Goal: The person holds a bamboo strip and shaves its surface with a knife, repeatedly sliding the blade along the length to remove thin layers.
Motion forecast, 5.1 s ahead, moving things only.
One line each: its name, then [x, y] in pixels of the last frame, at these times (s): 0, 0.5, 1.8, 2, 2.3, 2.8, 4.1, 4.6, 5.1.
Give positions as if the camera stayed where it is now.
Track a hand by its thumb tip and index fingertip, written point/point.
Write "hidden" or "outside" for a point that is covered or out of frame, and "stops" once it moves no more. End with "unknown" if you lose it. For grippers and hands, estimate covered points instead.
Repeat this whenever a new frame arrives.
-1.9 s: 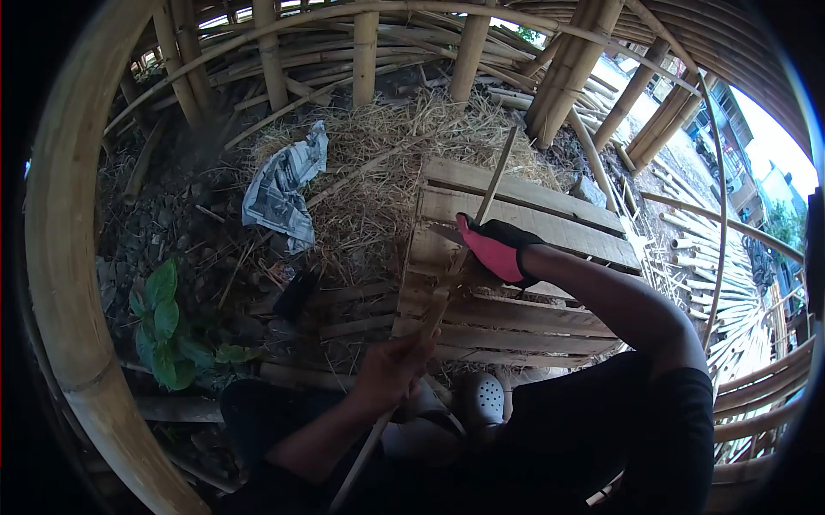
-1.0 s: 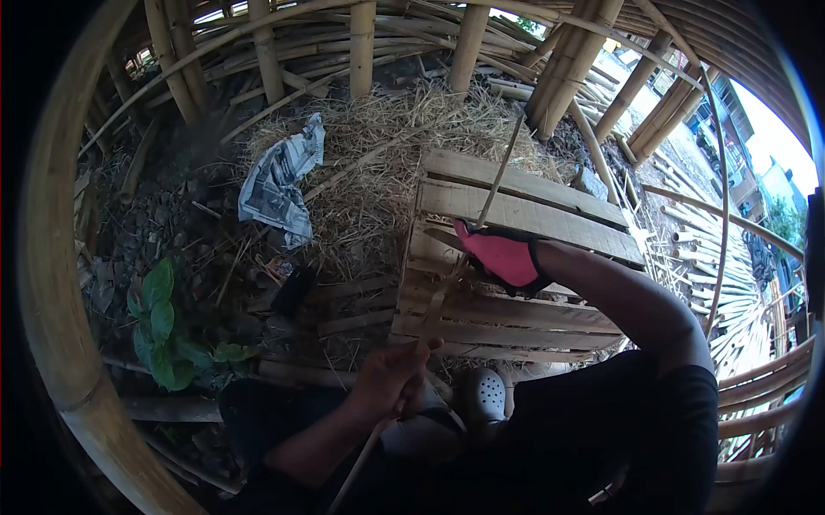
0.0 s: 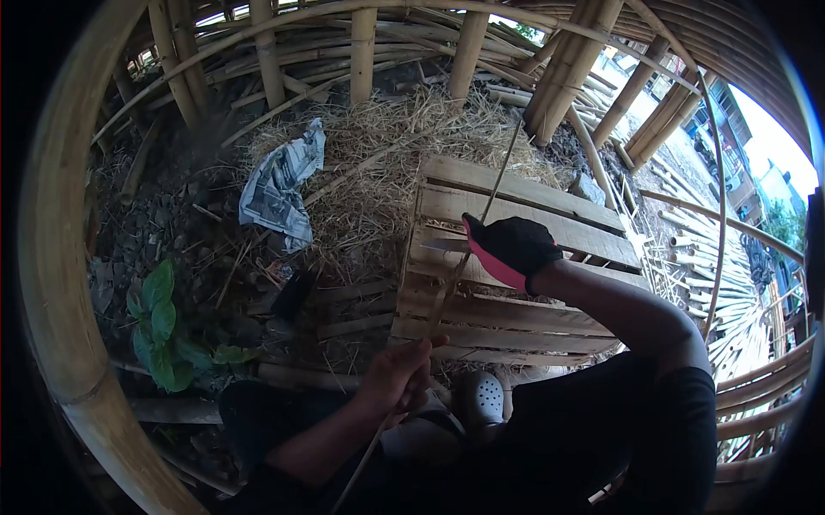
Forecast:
knife with a steel blade: [462, 246] [460, 251] [449, 286] [450, 278] [459, 257] [495, 208] [458, 244] [454, 242] [447, 243]
left hand: [425, 340]/[439, 341] [429, 346]/[440, 346] [440, 356]/[445, 341] [438, 357]/[442, 341] [435, 348]/[442, 341] [423, 334]/[446, 346] [419, 334]/[441, 357] [418, 339]/[431, 372] [426, 347]/[436, 339]
right hand: [470, 219]/[496, 254] [469, 239]/[482, 250] [445, 279]/[493, 275] [451, 264]/[486, 275] [456, 237]/[476, 273] [486, 191]/[475, 231] [467, 259]/[476, 252] [457, 252]/[462, 252] [445, 244]/[482, 260]

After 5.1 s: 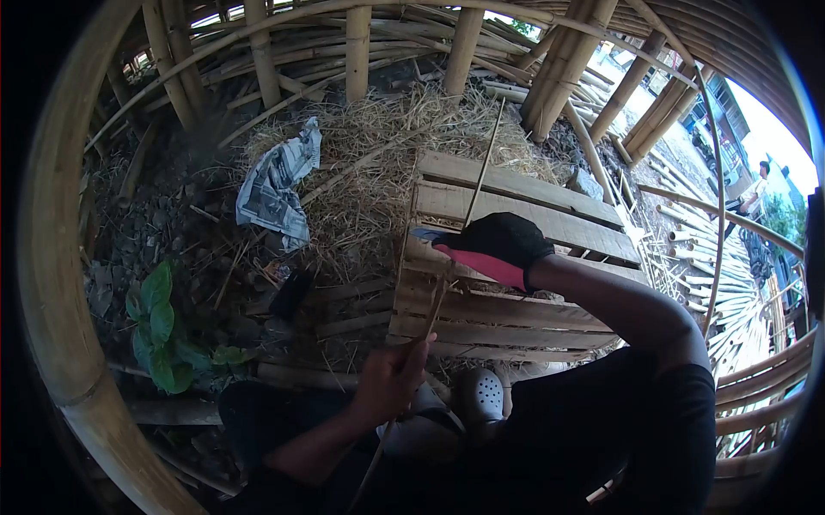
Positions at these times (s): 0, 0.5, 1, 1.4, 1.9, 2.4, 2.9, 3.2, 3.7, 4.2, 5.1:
long thin bamboo strip: [440, 295] [441, 297] [442, 292] [446, 296] [462, 297] [472, 304] [434, 292] [434, 294] [440, 273] [443, 271] [428, 279]
knife with a steel blade: [442, 239] [452, 240] [447, 242] [453, 251] [478, 271] [491, 284] [469, 235] [453, 252] [441, 246] [434, 262] [422, 255]
left hand: [423, 344]/[433, 337] [428, 348]/[428, 348] [429, 348]/[428, 349] [422, 352]/[430, 346] [429, 359]/[440, 364] [436, 362]/[451, 374] [422, 346]/[429, 341] [420, 342]/[430, 335] [424, 349]/[424, 336] [412, 346]/[412, 368] [405, 335]/[406, 357]
right hand: [440, 240]/[478, 256] [450, 240]/[475, 269] [449, 232]/[488, 278] [456, 237]/[495, 272] [472, 259]/[489, 281] [493, 271]/[498, 290] [470, 230]/[486, 265] [456, 226]/[469, 270] [444, 224]/[465, 280] [438, 272]/[460, 296] [430, 260]/[452, 286]

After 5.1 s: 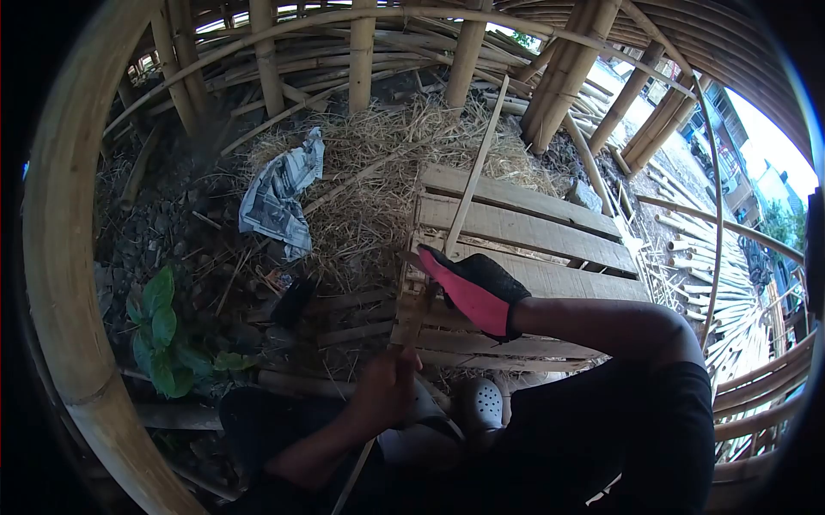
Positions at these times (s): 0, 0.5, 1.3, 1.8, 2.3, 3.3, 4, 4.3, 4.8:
long thin bamboo strip: [431, 290] [451, 286] [432, 299] [454, 291] [499, 313] [488, 330] [468, 327] stops
knife with a steel blade: [425, 267] [446, 286] [512, 234] [544, 197] [492, 305] [493, 295] [478, 323] [491, 286] [493, 281]
left hand: [408, 344]/[409, 366] [414, 351]/[410, 390] [403, 331]/[424, 366] [421, 356]/[437, 363] [430, 408]/[436, 422] [449, 382]/[459, 386] [434, 356]/[432, 386] [443, 356]/[439, 387] [440, 355]/[439, 387]
right hand: [433, 271]/[454, 297] [462, 295]/[438, 265] [504, 214]/[519, 266] [560, 214]/[555, 201] [514, 297]/[514, 289] [504, 297]/[511, 270] [475, 314]/[501, 319] [498, 267]/[515, 291] [505, 255]/[522, 276]

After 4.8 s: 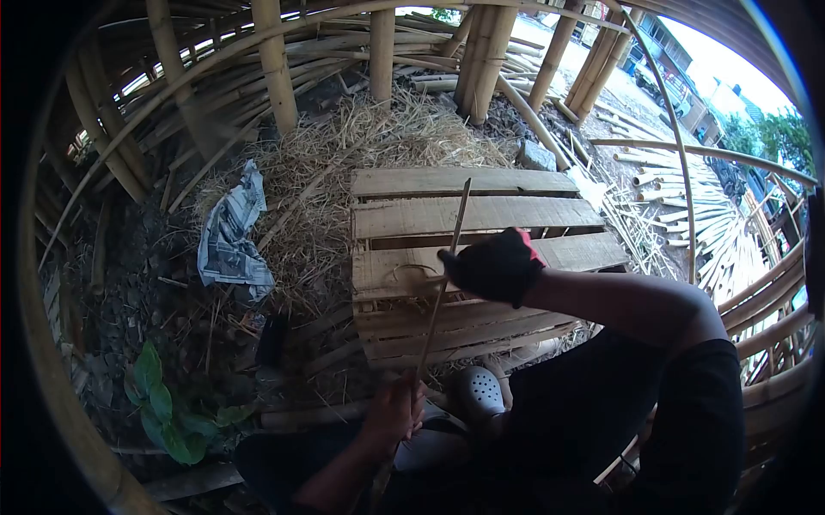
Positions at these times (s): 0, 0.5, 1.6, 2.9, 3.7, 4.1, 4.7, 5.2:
long thin bamboo strip: [432, 328] [411, 314] [406, 328] [405, 340] [406, 337] [405, 332] [403, 335] [364, 321]
knife with a steel blade: [445, 278] [473, 182] [422, 188] [419, 195] [423, 194] [405, 251] [399, 267] [429, 268]
left hand: [409, 368]/[418, 398] [389, 363]/[403, 387] [390, 354]/[402, 388] [391, 353]/[403, 385] [393, 354]/[403, 385] [391, 354]/[403, 386] [391, 352]/[405, 384] [352, 351]/[369, 377]
right hand: [450, 250]/[475, 265] [470, 189]/[488, 192] [435, 160]/[454, 189] [425, 164]/[448, 196] [429, 171]/[451, 200] [414, 223]/[435, 240] [404, 235]/[437, 260] [444, 261]/[450, 252]

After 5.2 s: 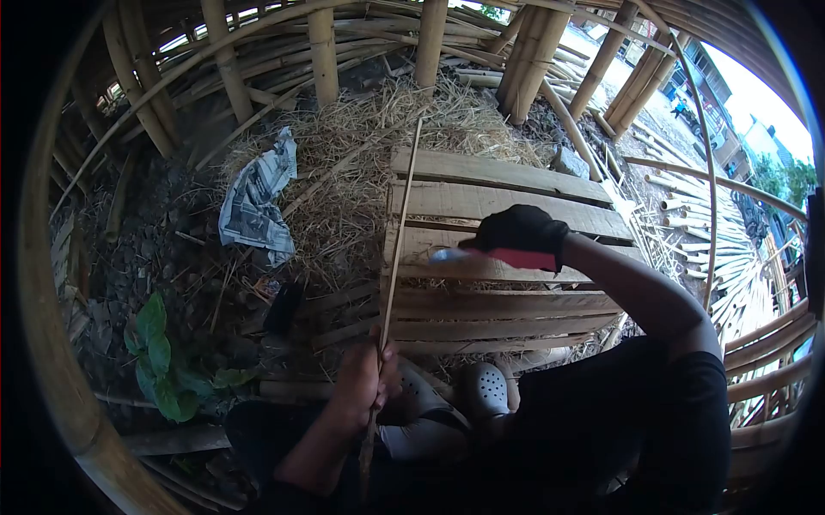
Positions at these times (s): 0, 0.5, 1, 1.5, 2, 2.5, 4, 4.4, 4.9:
long thin bamboo strip: [391, 296] [386, 299] [392, 299] [395, 300] [394, 300] [414, 304] [418, 303] [418, 311] [419, 310]
knife with a steel blade: [462, 254] [447, 242] [484, 188] [467, 200] [525, 189] [556, 186] [469, 134] [445, 154] [444, 152]
left hand: [372, 325]/[386, 355] [369, 324]/[386, 354] [374, 323]/[387, 354] [377, 327]/[392, 354] [380, 327]/[390, 355] [393, 327]/[406, 360] [398, 325]/[411, 358] [399, 339]/[413, 362] [399, 328]/[413, 362]
right hand: [478, 248]/[483, 241] [462, 247]/[470, 242] [489, 187]/[498, 191] [478, 198]/[488, 198] [545, 193]/[530, 185] [574, 192]/[558, 180] [485, 145]/[498, 154] [449, 147]/[470, 162] [451, 147]/[466, 172]

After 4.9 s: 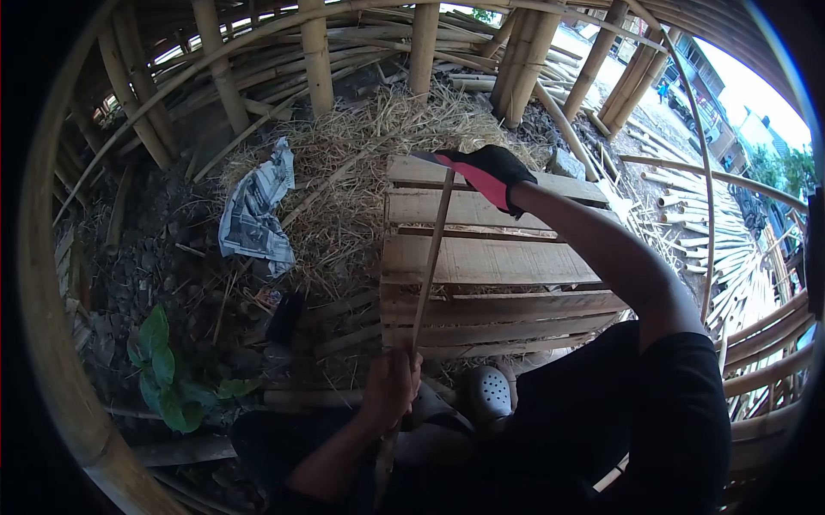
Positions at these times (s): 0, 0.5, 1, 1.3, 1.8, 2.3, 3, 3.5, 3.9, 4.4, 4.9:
knife with a steel blade: [440, 160] [445, 151] [445, 162] [450, 157] [452, 157] [439, 168] [426, 221] [437, 195] [424, 240] [438, 209] [405, 294]
right hand: [445, 155]/[462, 178] [453, 130]/[472, 172] [449, 141]/[474, 176] [457, 138]/[477, 175] [457, 138]/[476, 176] [445, 148]/[462, 182] [427, 195]/[452, 229] [436, 176]/[460, 208] [427, 217]/[454, 231] [442, 192]/[467, 213] [410, 261]/[446, 282]

